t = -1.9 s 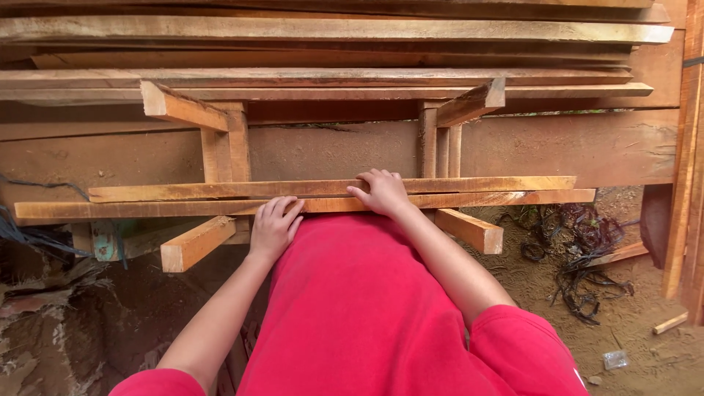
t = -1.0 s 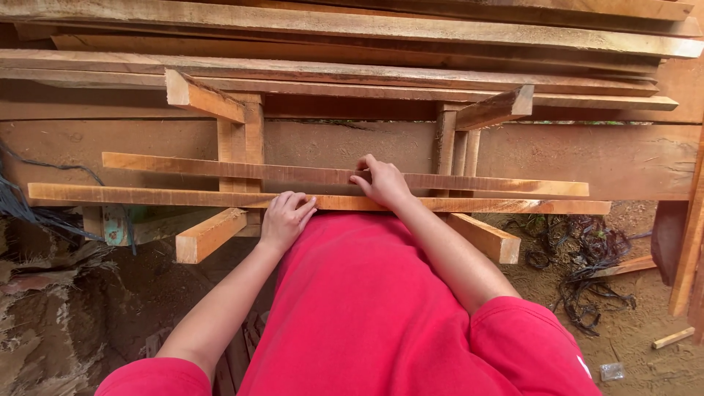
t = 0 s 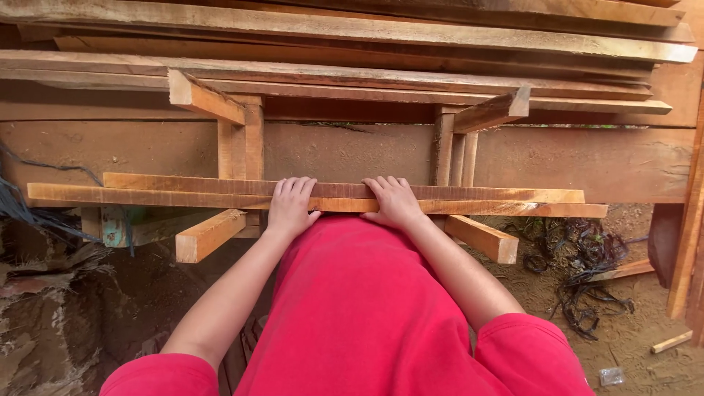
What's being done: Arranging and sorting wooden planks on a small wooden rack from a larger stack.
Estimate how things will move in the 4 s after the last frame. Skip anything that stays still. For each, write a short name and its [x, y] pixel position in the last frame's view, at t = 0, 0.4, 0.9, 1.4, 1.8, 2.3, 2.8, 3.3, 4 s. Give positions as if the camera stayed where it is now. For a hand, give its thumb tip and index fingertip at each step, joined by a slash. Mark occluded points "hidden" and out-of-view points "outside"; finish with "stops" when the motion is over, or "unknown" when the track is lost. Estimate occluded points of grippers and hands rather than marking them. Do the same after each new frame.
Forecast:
pointed wooden plank with dark bark edge: hidden hidden hidden outside outside outside outside outside [359, 107]
left hand: [316, 214]/[313, 180] [326, 196]/[312, 185] [332, 170]/[317, 171] outside outside outside outside [325, 26]/[318, 10] [315, 107]/[291, 111]
right hand: [365, 217]/[365, 181] [362, 196]/[367, 186] [375, 83]/[373, 82] outside outside outside outside [386, 6]/outside [412, 119]/[431, 122]

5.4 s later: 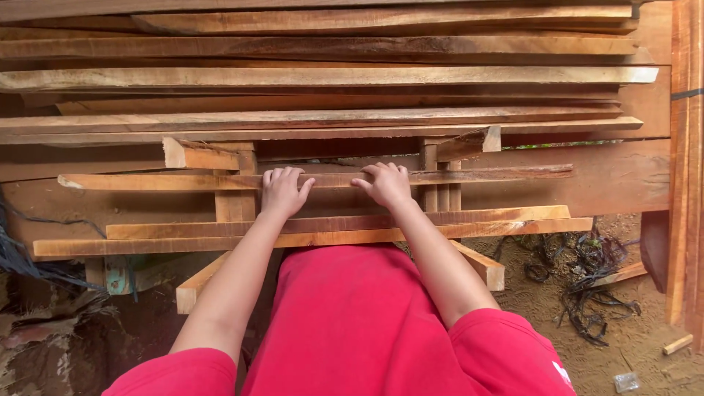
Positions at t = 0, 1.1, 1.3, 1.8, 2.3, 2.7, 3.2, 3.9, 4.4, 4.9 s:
pointed wooden plank with dark bark edge: [324, 179] [324, 218] [324, 218] [327, 211] [327, 212] [329, 213] [325, 214] [326, 200] [327, 219] [328, 219]
left hand: [311, 182]/[302, 174] [312, 217]/[304, 209] [311, 218]/[302, 212] [319, 217]/[304, 208] [314, 212]/[312, 204] [314, 217]/[311, 205] [312, 207]/[306, 196] [334, 251]/[325, 216] [333, 249]/[325, 215] [333, 255]/[324, 207]
right hand: [355, 182]/[363, 174] [355, 219]/[362, 210] [356, 219]/[362, 210] [352, 218]/[369, 205] [361, 212]/[364, 205] [361, 214]/[362, 205] [357, 215]/[362, 206] [352, 207]/[360, 194] [351, 221]/[352, 211] [346, 244]/[351, 209]

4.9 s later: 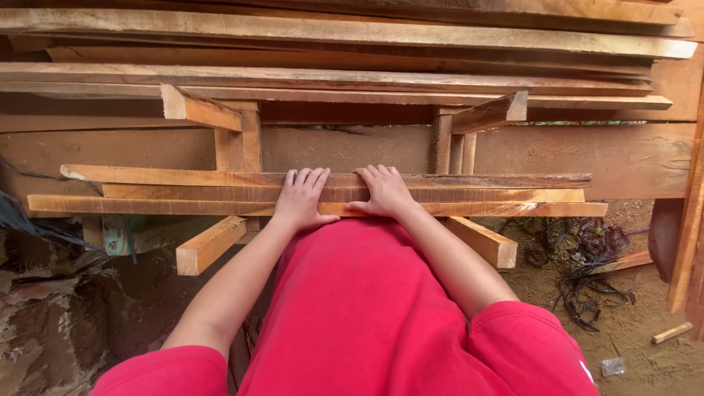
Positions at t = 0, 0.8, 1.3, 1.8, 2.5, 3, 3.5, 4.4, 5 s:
long wooden plank with slanted end: hidden outside outside outside outside outside [330, 107] [357, 131] [348, 139]
left hand: [335, 220]/[328, 168] [339, 115]/[334, 106] outside outside outside [286, 34]/outside [279, 126]/[268, 110] [307, 143]/[310, 126] [322, 138]/[317, 134]
right hand: [349, 207]/[356, 172] [369, 65]/[370, 64] outside outside outside [397, 19]/outside [377, 127]/[391, 106] [375, 144]/[376, 125] [364, 128]/[372, 138]

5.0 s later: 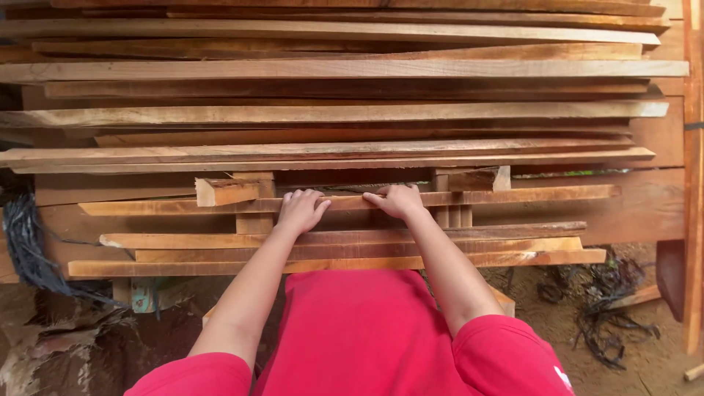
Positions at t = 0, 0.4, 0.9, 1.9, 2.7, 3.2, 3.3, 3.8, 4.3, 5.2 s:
long wooden plank with slanted end: [352, 202] [346, 212] [344, 216] [341, 213] [339, 221] [341, 247] [343, 253] [341, 264] stops
left hand: [328, 201]/[322, 195] [326, 213]/[320, 209] [325, 218]/[318, 212] [330, 241]/[317, 213] [321, 236]/[314, 215] [312, 267]/[308, 248] [312, 269]/[309, 253] [311, 282]/[311, 260] [309, 279]/[310, 261] [326, 274]/[321, 256]
right hand: [366, 194]/[374, 198] [364, 208]/[374, 209] [364, 213]/[375, 215] [358, 217]/[366, 209] [363, 235]/[368, 213] [371, 260]/[371, 244] [370, 268]/[368, 248] [376, 278]/[373, 261] [378, 277]/[373, 259] [372, 277]/[373, 257]

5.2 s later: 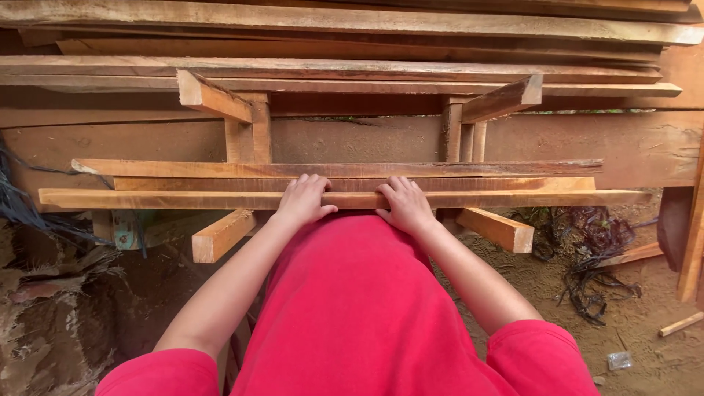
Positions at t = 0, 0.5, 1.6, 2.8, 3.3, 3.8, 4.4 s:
left hand: [332, 209]/[327, 191] [332, 217]/[334, 200] [332, 213]/[335, 192] [332, 164]/[325, 159] [338, 77]/[332, 79] outside outside
right hand: [380, 213]/[382, 191] [377, 217]/[378, 198] [375, 213]/[373, 195] [378, 164]/[383, 160] [390, 51]/[395, 36] outside outside

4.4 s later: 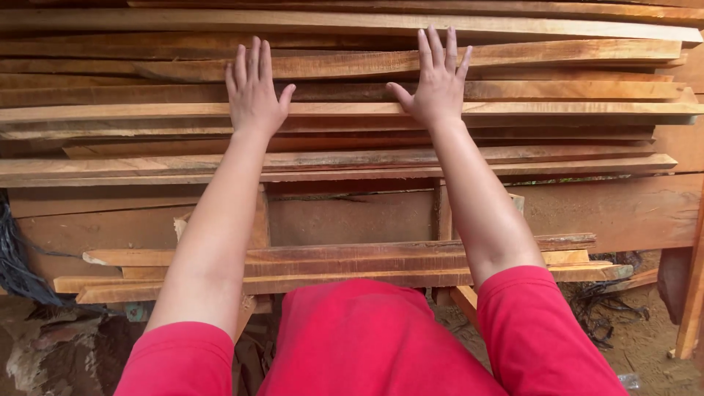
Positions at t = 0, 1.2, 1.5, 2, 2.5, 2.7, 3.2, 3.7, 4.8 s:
tapered orange-brown wooden plank: [385, 63] [343, 155] [343, 222] [334, 285] [328, 226] [335, 222] [332, 239] [331, 248] [327, 281]
left hand: [291, 85]/[262, 43] [298, 167]/[300, 147] [272, 252]/[278, 211] [294, 313]/[299, 282] [309, 241]/[311, 221] [310, 232]/[311, 211] [319, 246]/[311, 229] [321, 248]/[311, 241] [317, 287]/[316, 273]
right hand: [390, 84]/[424, 31] [365, 179]/[375, 134] [404, 242]/[415, 209] [397, 312]/[407, 293] [381, 241]/[384, 217] [380, 237]/[381, 215] [375, 244]/[383, 230] [374, 253]/[386, 240] [370, 290]/[374, 268]

